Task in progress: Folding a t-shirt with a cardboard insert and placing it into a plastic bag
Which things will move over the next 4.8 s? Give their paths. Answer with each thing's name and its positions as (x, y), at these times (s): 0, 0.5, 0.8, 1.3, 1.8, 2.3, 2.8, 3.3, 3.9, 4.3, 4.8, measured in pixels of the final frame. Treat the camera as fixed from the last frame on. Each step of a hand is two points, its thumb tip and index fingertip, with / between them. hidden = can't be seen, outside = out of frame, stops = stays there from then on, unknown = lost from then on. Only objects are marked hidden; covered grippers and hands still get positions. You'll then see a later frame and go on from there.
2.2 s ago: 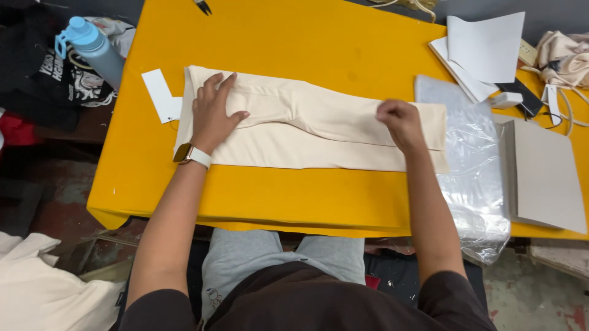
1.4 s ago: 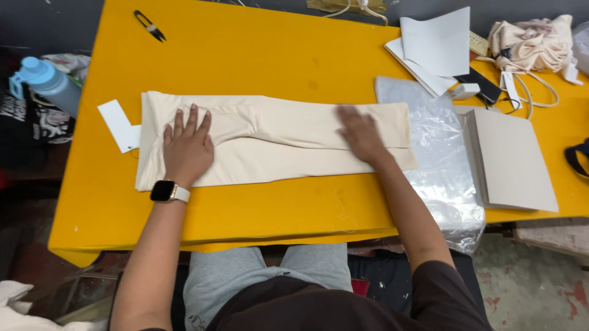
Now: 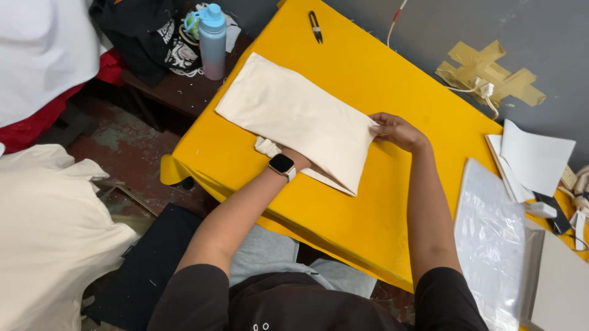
cream t-shirt with hang tag: (299, 121) (375, 177) (377, 186) (366, 180) (362, 178) (368, 178) (376, 179) (376, 179) (379, 180) (381, 182) (365, 181)
left hand: (313, 143)/(320, 131) (332, 150)/(341, 148) (336, 157)/(342, 154) (338, 135)/(339, 133) (347, 127)/(344, 127) (341, 131)/(348, 114) (358, 214)/(341, 212) (353, 213)/(342, 211) (349, 213)/(341, 212) (327, 172)/(326, 166) (336, 142)/(335, 134)
right hand: (371, 129)/(368, 121) (411, 237)/(418, 237) (424, 181)/(423, 183) (401, 149)/(404, 147) (397, 141)/(403, 141) (425, 146)/(426, 137) (415, 243)/(419, 242) (411, 247)/(415, 244) (398, 281)/(402, 282) (442, 296)/(443, 285) (399, 152)/(402, 149)

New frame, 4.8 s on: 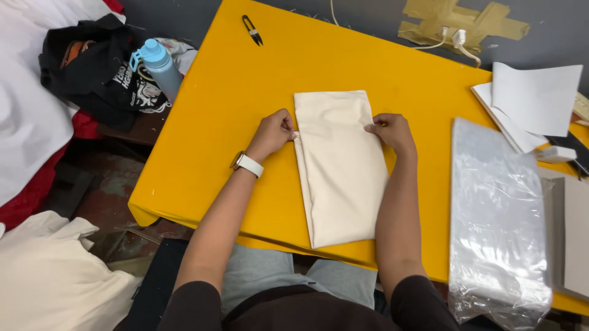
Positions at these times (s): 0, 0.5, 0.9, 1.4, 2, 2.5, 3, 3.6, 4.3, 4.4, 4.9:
cream t-shirt with hang tag: (340, 167) (337, 163) (335, 159) (340, 155) (334, 165) (331, 159) (331, 158) (331, 159) (331, 156) stops
left hand: (295, 136)/(291, 128) (300, 125)/(294, 127) (291, 122)/(291, 115) (343, 211)/(341, 181) (292, 137)/(283, 131) (300, 122)/(288, 125) (290, 111)/(285, 113) (296, 103)/(285, 99) (294, 103)/(282, 122) (297, 118)/(287, 122) (286, 115)/(291, 85)
right hand: (366, 128)/(370, 123) (363, 121)/(367, 118) (372, 113)/(374, 108) (359, 191)/(361, 164) (371, 128)/(376, 116) (366, 114)/(366, 111) (369, 107)/(370, 104) (360, 104)/(360, 96) (368, 109)/(369, 114) (364, 111)/(366, 108) (366, 106)/(364, 79)

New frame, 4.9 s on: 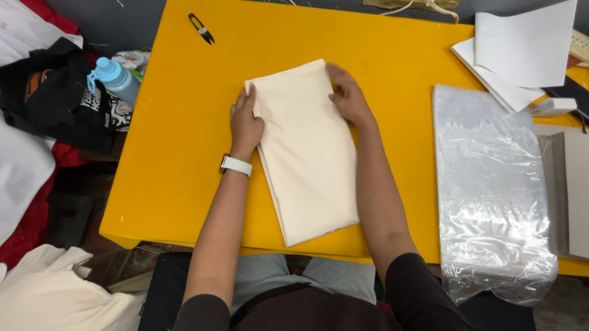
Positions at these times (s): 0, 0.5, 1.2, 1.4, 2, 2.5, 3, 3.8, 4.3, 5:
cream t-shirt with hang tag: (305, 153) (306, 153) (305, 153) (305, 154) (304, 153) (308, 144) (359, 128) (340, 164) (335, 156) (330, 152)
left hand: (252, 120)/(251, 87) (257, 121)/(253, 125) (268, 133)/(255, 126) (269, 135)/(256, 127) (256, 123)/(250, 126) (244, 92)/(236, 96) (303, 158)/(292, 159) (344, 197)/(344, 196) (341, 203)/(337, 205) (374, 204)/(374, 198)
right hand: (336, 95)/(328, 68) (337, 105)/(338, 103) (343, 119)/(339, 108) (340, 115)/(334, 106) (333, 107)/(336, 104) (345, 74)/(352, 62) (427, 128)/(447, 130) (346, 234)/(349, 219) (320, 193)/(321, 184) (376, 182)/(380, 173)

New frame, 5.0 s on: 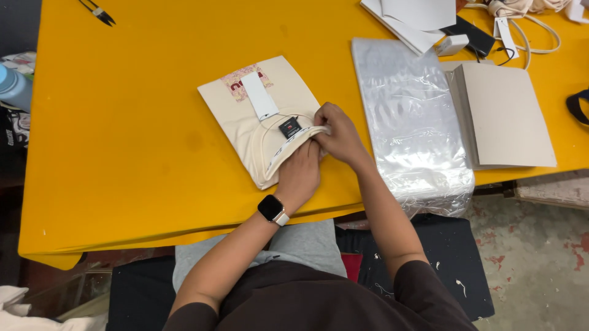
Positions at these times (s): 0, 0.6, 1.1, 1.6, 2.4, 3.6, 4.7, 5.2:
cream t-shirt with hang tag: (265, 115) (265, 116) (275, 116) (275, 114) (278, 116) (276, 113) stops
left hand: (317, 157)/(316, 152) (319, 141)/(316, 143) (317, 136)/(313, 137) (313, 134)/(316, 128) (319, 159)/(314, 153) (245, 176)/(246, 175) (288, 182)/(296, 147) (278, 170)/(295, 152)
right hand: (315, 136)/(316, 126) (335, 139)/(332, 136) (334, 148)/(331, 145) (336, 150)/(333, 150) (340, 162)/(336, 159) (271, 161)/(276, 149) (330, 157)/(331, 159) (337, 153)/(348, 136)

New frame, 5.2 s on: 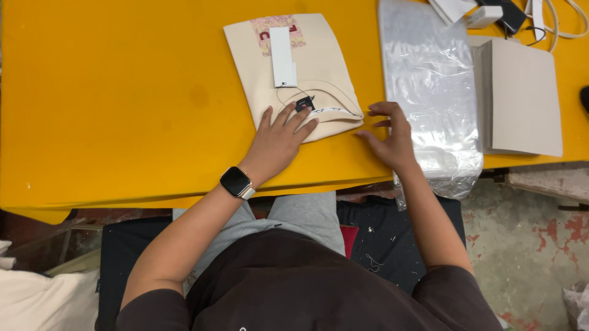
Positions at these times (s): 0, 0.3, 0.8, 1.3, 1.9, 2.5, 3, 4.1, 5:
cream t-shirt with hang tag: (292, 75) (290, 74) (293, 77) (293, 82) (351, 109) (339, 115) (332, 118) (409, 146) (407, 136)
white folded paper sheet: outside outside outside outside outside outside outside (233, 89) outside
left hand: (293, 140)/(313, 122) (292, 149)/(306, 135) (306, 148)/(318, 122) (282, 141)/(303, 117) (366, 109)/(367, 83) (472, 1)/outside outside (277, 33)/(281, 29) (315, 47)/outside
right hand: (358, 127)/(373, 110) (346, 136)/(351, 127) (344, 140)/(347, 135) (338, 139)/(348, 135) (360, 131)/(371, 118) unknown

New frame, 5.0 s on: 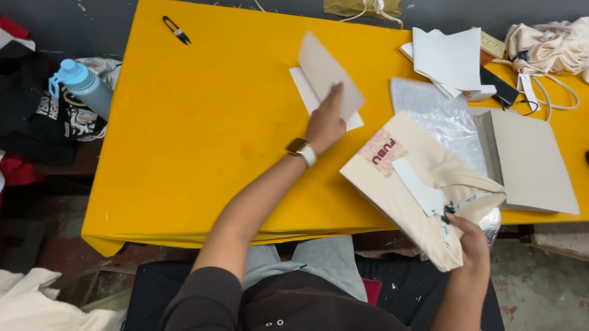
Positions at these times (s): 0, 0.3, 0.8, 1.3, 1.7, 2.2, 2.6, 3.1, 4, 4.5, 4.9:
cream t-shirt with hang tag: (421, 188) (453, 190) (444, 181) (381, 184) (400, 172) (346, 167) (345, 167) (342, 168) (339, 167) (336, 167) (332, 169)
white folded paper sheet: (328, 81) (354, 76) (316, 74) (292, 137) (292, 153) (262, 148) (260, 148) (258, 147) (256, 145) (256, 145) (264, 149)
left hand: (340, 115)/(338, 82) (376, 103)/(342, 75) (327, 116)/(346, 99) (288, 132)/(303, 123) (290, 164)/(291, 145) (275, 153)/(288, 142) (272, 154)/(286, 143) (271, 154)/(286, 142) (304, 188)/(303, 168) (284, 177)/(281, 157) (242, 150)/(225, 142)
right hand: (445, 218)/(444, 201) (471, 226)/(474, 203) (467, 216)/(465, 193) (412, 198)/(409, 184) (426, 191)/(424, 173) (378, 175)/(374, 160) (377, 174)/(373, 160) (373, 174)/(372, 161) (355, 173)/(367, 168) (341, 185)/(345, 173) (365, 158)/(372, 152)

